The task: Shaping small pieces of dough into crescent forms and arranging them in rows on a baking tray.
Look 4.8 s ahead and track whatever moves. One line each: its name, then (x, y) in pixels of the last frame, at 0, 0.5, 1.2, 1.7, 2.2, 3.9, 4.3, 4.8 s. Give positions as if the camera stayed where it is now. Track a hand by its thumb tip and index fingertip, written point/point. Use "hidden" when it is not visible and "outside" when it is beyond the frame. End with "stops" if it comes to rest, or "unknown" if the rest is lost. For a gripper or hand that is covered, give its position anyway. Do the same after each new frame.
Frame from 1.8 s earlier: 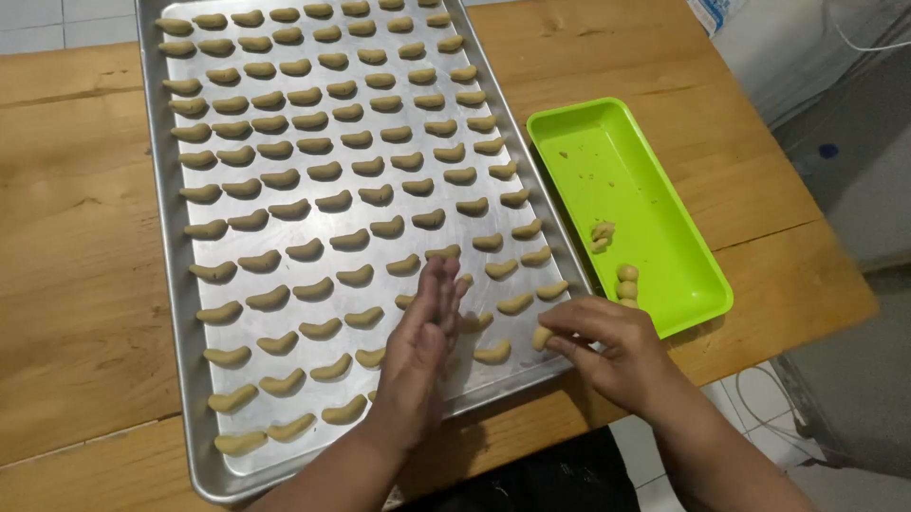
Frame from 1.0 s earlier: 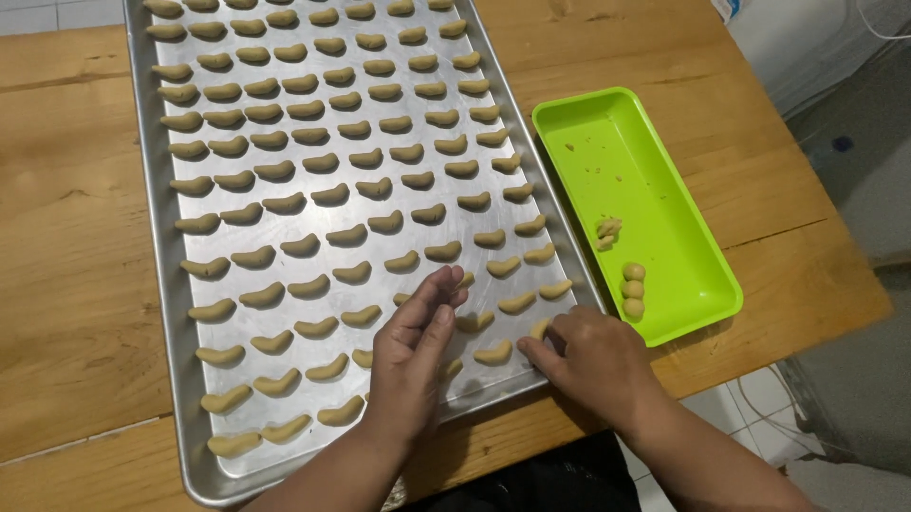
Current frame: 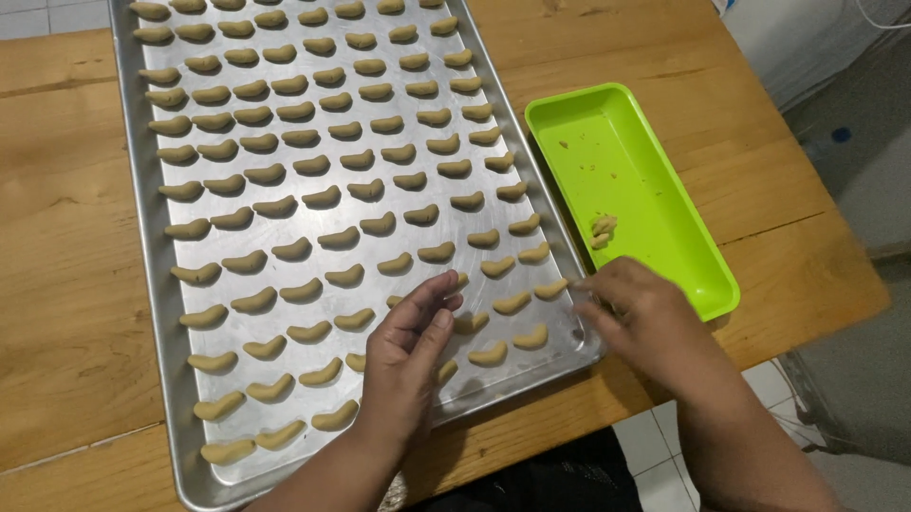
left hand: (448, 318)/(449, 276) (456, 320)/(458, 279) (360, 302)/(461, 275) (344, 308)/(440, 262) (400, 313)/(457, 270) (379, 313)/(455, 275) (379, 316)/(458, 270) (407, 319)/(463, 277)
right hand: (577, 313)/(572, 284) (620, 258)/(616, 248) (402, 353)/(397, 268) (411, 494)/(412, 303) (405, 323)/(446, 254) outside/(411, 358) outside/(421, 331) (424, 398)/(465, 270)

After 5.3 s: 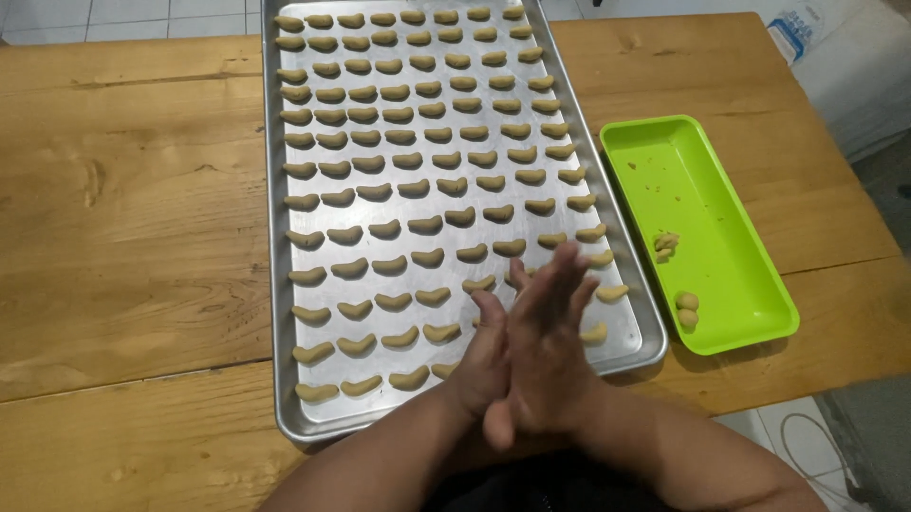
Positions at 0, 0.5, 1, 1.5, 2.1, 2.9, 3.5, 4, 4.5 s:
small dough piece: hidden hidden (511, 341) (515, 346) (519, 350) hidden hidden hidden (523, 364)
left hand: (473, 293)/(553, 253) (458, 295)/(523, 247) (466, 274)/(536, 261) (529, 296)/(538, 280) (500, 279)/(562, 289) (446, 300)/(515, 266) (487, 318)/(559, 267) (462, 290)/(537, 278) (454, 290)/(541, 259)
right hand: (510, 437)/(549, 269) (508, 441)/(539, 284) (523, 367)/(520, 334) (548, 355)/(530, 347) (657, 246)/(656, 239) (490, 469)/(496, 309) (497, 311)/(578, 238) (490, 483)/(514, 310) (511, 421)/(551, 272)

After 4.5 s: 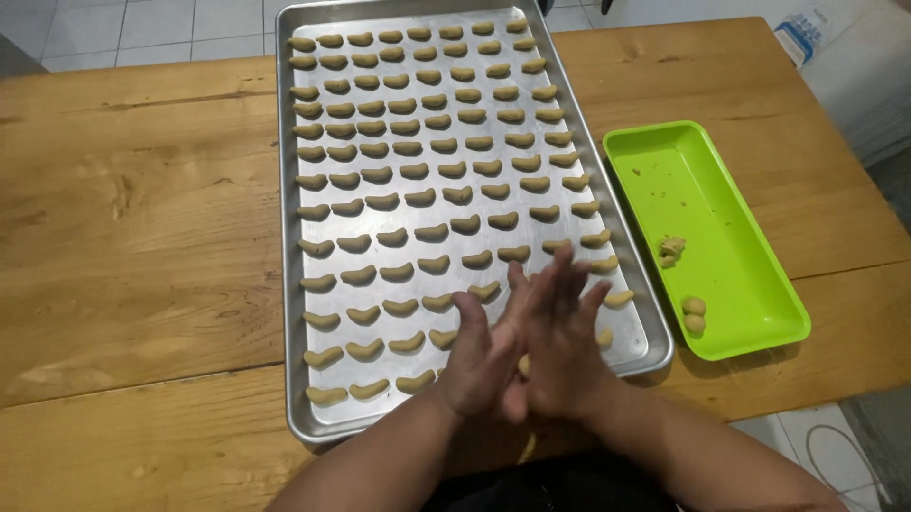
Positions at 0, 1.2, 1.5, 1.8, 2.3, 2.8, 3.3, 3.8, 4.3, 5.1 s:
small dough piece: (524, 366) (513, 373) hidden hidden hidden hidden hidden hidden (510, 352) hidden
left hand: (455, 293)/(542, 262) (430, 294)/(515, 253) (446, 300)/(527, 263) (453, 299)/(529, 264) (449, 303)/(537, 262) (451, 307)/(555, 257) (454, 312)/(534, 253) (450, 313)/(520, 254) (448, 298)/(550, 254) (579, 337)/(568, 298)
right hand: (511, 422)/(549, 275) (508, 436)/(525, 285) (486, 488)/(507, 315) (475, 411)/(533, 285) (488, 464)/(503, 315) (515, 401)/(548, 259) (483, 362)/(545, 268) (506, 453)/(526, 294) (503, 374)/(550, 237) (579, 413)/(558, 402)

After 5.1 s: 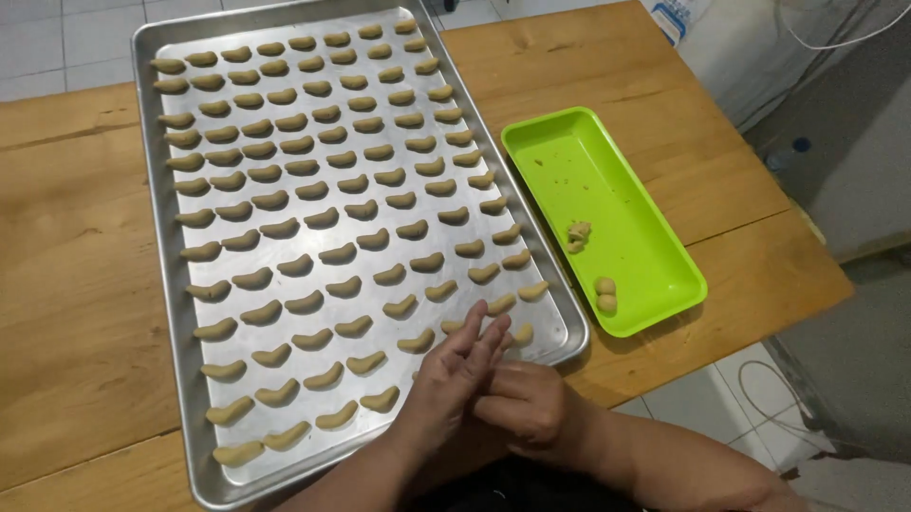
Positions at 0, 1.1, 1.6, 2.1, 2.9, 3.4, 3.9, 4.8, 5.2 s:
metal baking tray: (339, 203) (339, 203) (339, 203) (335, 200) (255, 196) (213, 197) (206, 190) (182, 201) (195, 199)
small dough piece: (521, 336) (521, 336) (513, 341) (200, 37) stops
left hand: (485, 344)/(480, 301) (472, 339)/(467, 299) (495, 379)/(484, 349) (476, 404)/(480, 400) (381, 426)/(357, 404) (220, 459)/(226, 457) (264, 368)/(257, 325) (388, 372)/(372, 354) (470, 341)/(456, 330)
right hand: (486, 424)/(472, 413) (545, 346)/(539, 321) (522, 352)/(519, 326) (537, 378)/(525, 366) (429, 281)/(416, 253) (340, 314)/(320, 293) (422, 216)/(436, 210) (411, 300)/(387, 276) (465, 252)/(440, 228)

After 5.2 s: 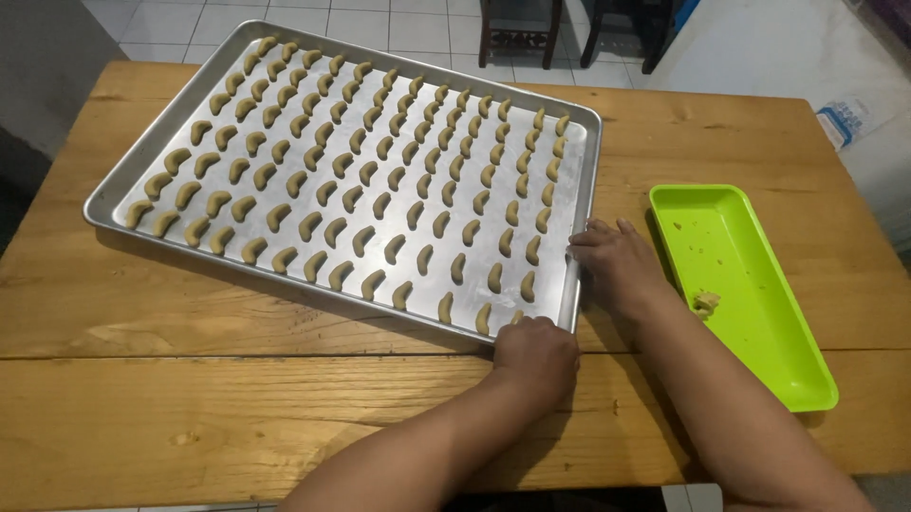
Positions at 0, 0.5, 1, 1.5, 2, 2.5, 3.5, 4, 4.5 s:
metal baking tray: (367, 178) (391, 190) (489, 206) (500, 209) (492, 206) stops
small dough piece: (723, 360) (723, 360) (723, 360) (723, 360) (726, 359) hidden hidden (538, 344) hidden
left hand: (571, 370)/(558, 356) (421, 430)/(414, 420) (458, 400)/(455, 399) (463, 408)/(461, 403) (472, 395)/(478, 383) (560, 296)/(580, 303) (497, 284)/(587, 268) (512, 288)/(583, 303) (571, 313)/(580, 306)
right hand: (582, 287)/(565, 259) (470, 385)/(492, 361) (586, 391)/(612, 380) (590, 402)/(629, 396) (721, 345)/(743, 350) (587, 342)/(591, 330) (537, 343)/(584, 236) (551, 352)/(542, 333) (630, 331)/(629, 326)

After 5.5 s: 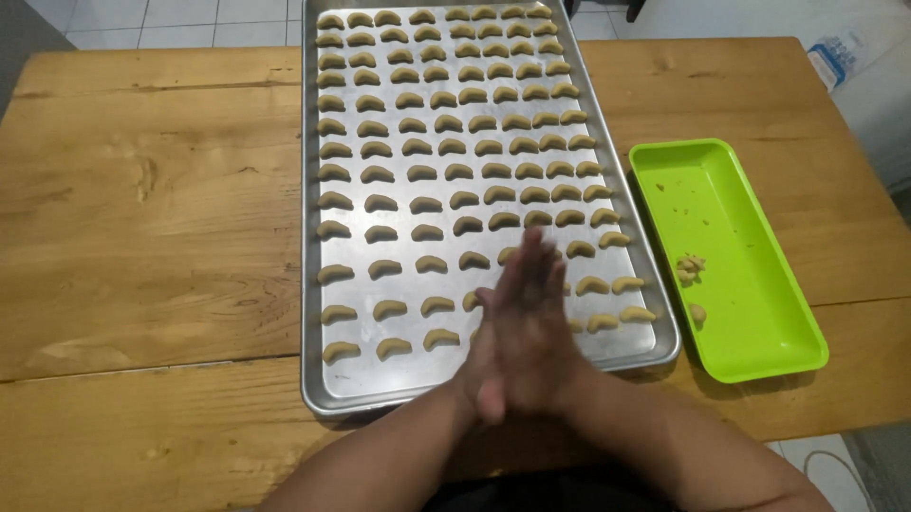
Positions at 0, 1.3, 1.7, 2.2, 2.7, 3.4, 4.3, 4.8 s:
left hand: (474, 270)/(554, 274) (461, 323)/(539, 266) (462, 282)/(562, 260) (438, 288)/(547, 258) (451, 294)/(540, 262) (436, 277)/(547, 263) (447, 295)/(529, 259) (448, 298)/(535, 257)
right hand: (493, 393)/(518, 252) (508, 301)/(568, 232) (471, 394)/(534, 258) (464, 439)/(506, 298) (504, 313)/(565, 232) (508, 335)/(540, 222) (477, 463)/(501, 312) (497, 323)/(564, 241)

